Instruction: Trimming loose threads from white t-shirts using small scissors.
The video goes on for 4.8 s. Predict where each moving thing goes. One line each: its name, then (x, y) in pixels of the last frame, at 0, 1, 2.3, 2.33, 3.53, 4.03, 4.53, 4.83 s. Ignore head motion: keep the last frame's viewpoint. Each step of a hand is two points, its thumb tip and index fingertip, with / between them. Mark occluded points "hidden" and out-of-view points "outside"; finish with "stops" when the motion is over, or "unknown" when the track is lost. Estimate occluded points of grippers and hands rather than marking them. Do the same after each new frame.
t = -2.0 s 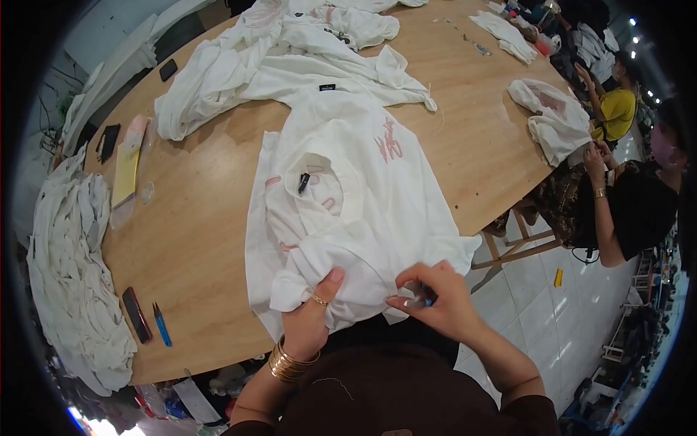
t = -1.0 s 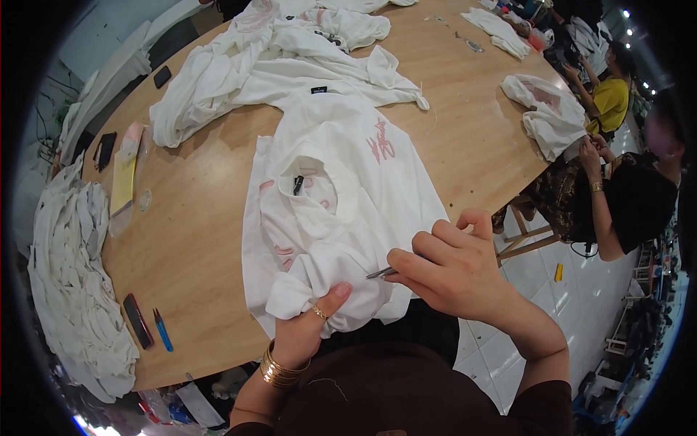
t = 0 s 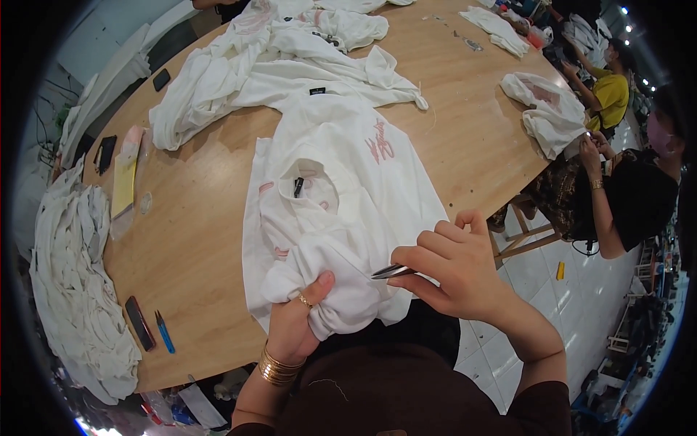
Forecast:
blue-handled thread snips: (396, 270) (389, 277) (433, 254) (431, 253) (394, 268) (385, 264) (384, 268) (390, 264)
left hand: (325, 276)/(320, 246) (324, 273)/(320, 244) (321, 272)/(318, 244) (325, 275)/(318, 246) (331, 275)/(317, 252) (338, 278)/(328, 260) (342, 279)/(339, 272) (346, 285)/(346, 277)
right hand: (399, 280)/(410, 263) (400, 280)/(411, 270) (401, 280)/(428, 260) (399, 281)/(423, 258) (385, 283)/(397, 256) (385, 277)/(398, 252) (388, 275)/(402, 257) (394, 273)/(407, 254)

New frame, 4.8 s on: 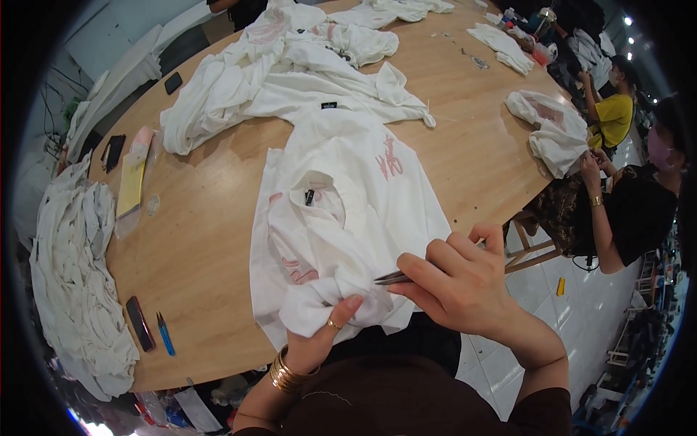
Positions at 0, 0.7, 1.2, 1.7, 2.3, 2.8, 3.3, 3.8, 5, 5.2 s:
blue-handled thread snips: (399, 277) (382, 275) (401, 257) (405, 261) (393, 290) (396, 290) (402, 289) (403, 290) (398, 288) (397, 288)
left hand: (356, 295)/(355, 288) (347, 321)/(343, 290) (341, 297)/(334, 272) (350, 301)/(331, 267) (354, 295)/(338, 268) (361, 297)/(353, 281) (360, 300)/(350, 276) unknown
right hand: (402, 286)/(415, 267) (357, 289)/(359, 285) (368, 262)/(378, 263) (377, 276)/(397, 254) (399, 297)/(410, 280) (406, 295)/(414, 282) (407, 297)/(416, 284) (410, 298)/(421, 284) (411, 292)/(417, 284) (402, 296)/(413, 284)

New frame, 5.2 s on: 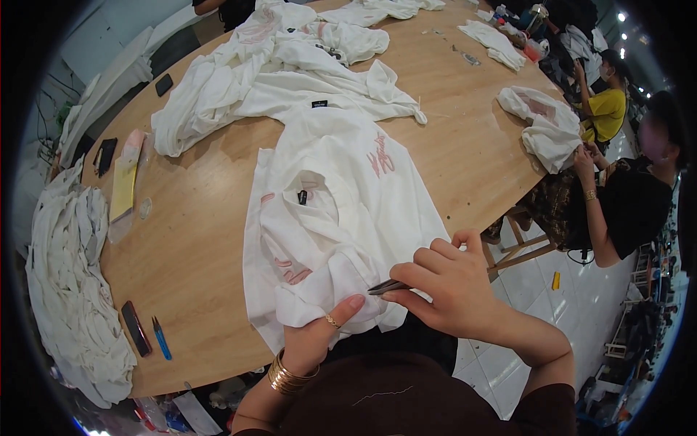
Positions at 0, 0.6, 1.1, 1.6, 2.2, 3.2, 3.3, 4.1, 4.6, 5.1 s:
blue-handled thread snips: (392, 286) (387, 287) (394, 286) (395, 291) (391, 294) (404, 298) (406, 301) (407, 329) (398, 283) (400, 286)
left hand: (358, 299)/(345, 270) (356, 300)/(342, 268) (352, 298)/(335, 264) (345, 290)/(329, 258) unknown
right hand: (397, 293)/(408, 281) (387, 298)/(399, 283) (391, 296)/(407, 279) (394, 300)/(409, 285) (398, 302)/(410, 288) (375, 315)/(412, 296) (376, 320)/(414, 300) (405, 323)/(402, 305) (384, 297)/(389, 267) (383, 298)/(387, 261)

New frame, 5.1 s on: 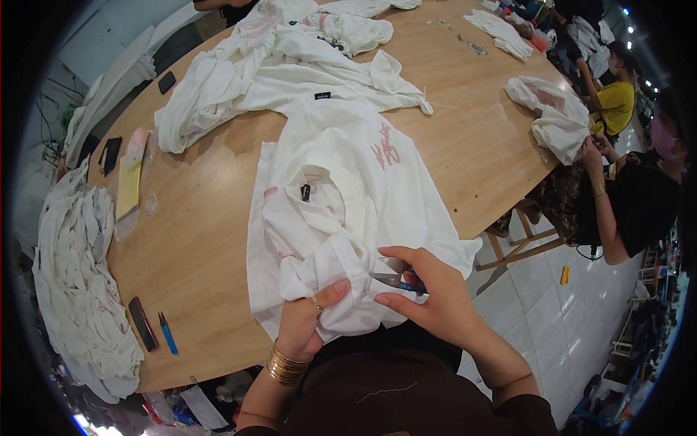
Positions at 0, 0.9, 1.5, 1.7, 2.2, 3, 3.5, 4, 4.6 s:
white t-shirt with pink print: (346, 239) (345, 242) (344, 255) (346, 249) (354, 240) (359, 242) stops
blue-handled thread snips: (402, 282) (404, 283) (351, 188) (338, 199) (423, 294) (424, 258) (420, 265) (444, 285) (433, 300)
left hand: (343, 285)/(336, 253) (350, 288)/(340, 256) (367, 301)/(356, 277) (349, 288)/(345, 271) (344, 271)/(342, 253) (375, 290)/(370, 271) (390, 308)/(377, 270) (379, 292)/(350, 250) (383, 291)/(360, 255)
right hand: (385, 294)/(389, 256) (369, 297)/(378, 277) (317, 213)/(336, 209) (324, 218)/(339, 208) (390, 299)/(397, 286) (393, 271)/(400, 266) (396, 271)/(402, 270) (410, 286)/(414, 272) (407, 300)/(408, 288)

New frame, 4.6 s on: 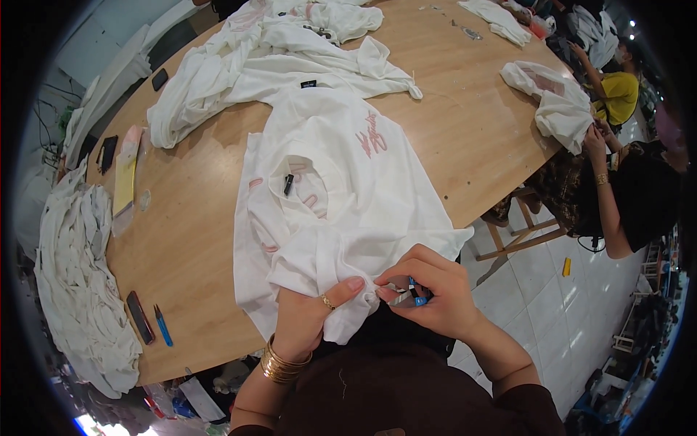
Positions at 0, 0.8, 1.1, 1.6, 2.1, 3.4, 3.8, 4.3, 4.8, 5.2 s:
left hand: (359, 282)/(337, 244) (366, 290)/(339, 244) (369, 288)/(347, 253) (369, 288)/(347, 256) (369, 288)/(346, 254) (368, 287)/(344, 251) (367, 287)/(344, 251) (368, 288)/(348, 255) stops
right hand: (386, 292)/(385, 279) (404, 306)/(403, 285) (408, 313)/(405, 296) (409, 310)/(404, 295) (408, 309)/(407, 293) (404, 305)/(413, 295) (404, 312)/(413, 297) (404, 308)/(415, 295) stops

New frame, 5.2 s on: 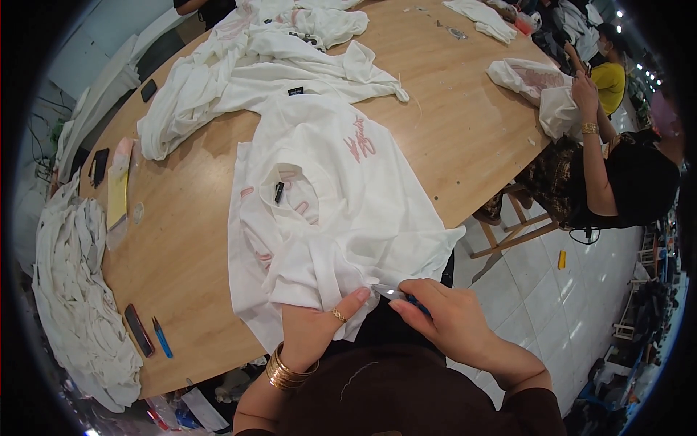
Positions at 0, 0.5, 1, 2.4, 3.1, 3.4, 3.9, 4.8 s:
left hand: (364, 293)/(340, 262) (365, 295)/(343, 265) (369, 301)/(348, 267) (372, 306)/(344, 261) (371, 308)/(348, 261) (368, 302)/(343, 256) (369, 296)/(344, 257) (366, 292)/(343, 256)
right hand: (397, 307)/(408, 292) (385, 309)/(392, 279) (390, 304)/(387, 280) (409, 316)/(413, 302) (403, 321)/(421, 304) (404, 320)/(419, 306) (402, 315)/(412, 299) (397, 314)/(408, 297)

